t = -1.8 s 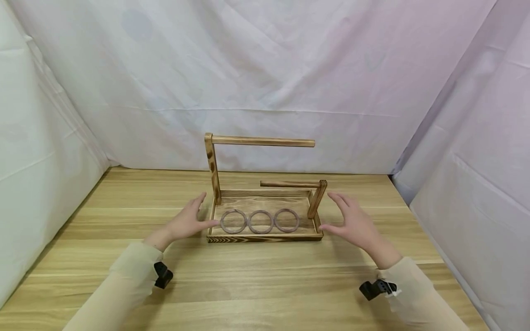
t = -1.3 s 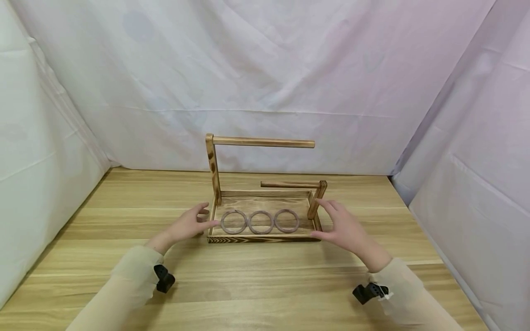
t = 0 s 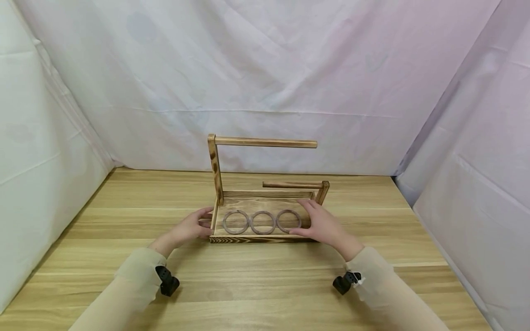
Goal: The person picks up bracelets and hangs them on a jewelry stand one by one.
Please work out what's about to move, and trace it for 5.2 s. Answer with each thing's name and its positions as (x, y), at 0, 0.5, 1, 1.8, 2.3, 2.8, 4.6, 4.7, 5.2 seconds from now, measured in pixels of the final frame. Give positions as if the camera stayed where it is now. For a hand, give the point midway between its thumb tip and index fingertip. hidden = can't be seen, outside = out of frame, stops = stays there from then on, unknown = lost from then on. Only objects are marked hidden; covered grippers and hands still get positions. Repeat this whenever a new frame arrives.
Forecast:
translucent pale purple bracelet: (288, 222) (288, 222) (288, 222) (288, 221) (289, 220) (290, 220) (295, 217) (296, 217) (301, 214)
right hand: (295, 216) (287, 216) (283, 217) (281, 224) (281, 223) (284, 219) (295, 215) (296, 215) (301, 213)

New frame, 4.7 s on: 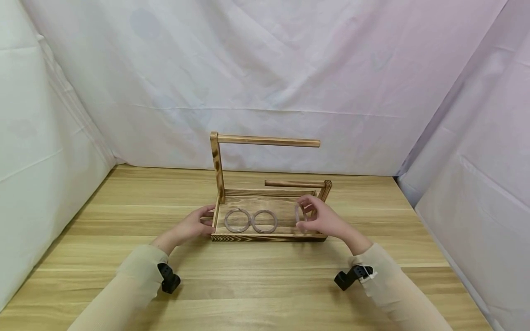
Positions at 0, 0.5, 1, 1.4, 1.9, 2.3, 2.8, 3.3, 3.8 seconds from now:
translucent pale purple bracelet: (298, 216) (303, 214) (307, 211) (311, 207) (315, 202) (317, 196) (318, 189) (321, 181) (323, 171)
right hand: (298, 214) (303, 212) (306, 209) (310, 205) (313, 198) (317, 190) (319, 184) (322, 176) (325, 166)

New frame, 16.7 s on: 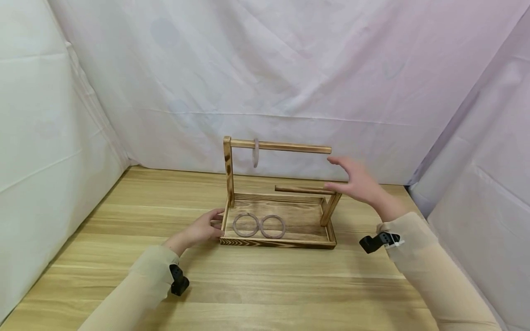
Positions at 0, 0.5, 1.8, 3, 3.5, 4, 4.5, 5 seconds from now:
right hand: (328, 172) (317, 184) (289, 211) (280, 223) (278, 223) (270, 227) (265, 229) (266, 231)

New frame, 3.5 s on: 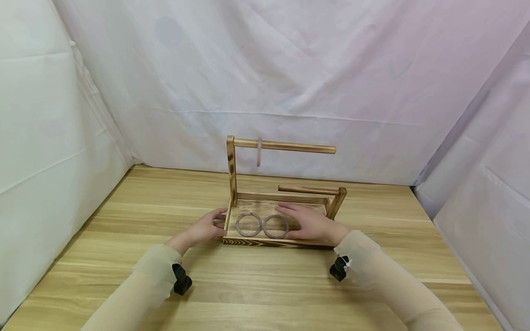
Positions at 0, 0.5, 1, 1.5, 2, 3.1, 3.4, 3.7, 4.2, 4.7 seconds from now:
translucent pale purple bracelet: (276, 227) (276, 227) (275, 227) (275, 226) (275, 225) (280, 224) (282, 224) (284, 222) (290, 223) (298, 222)
right hand: (281, 223) (273, 227) (268, 229) (268, 231) (272, 227) (280, 223) (281, 224) (283, 224) (287, 224) (297, 224)

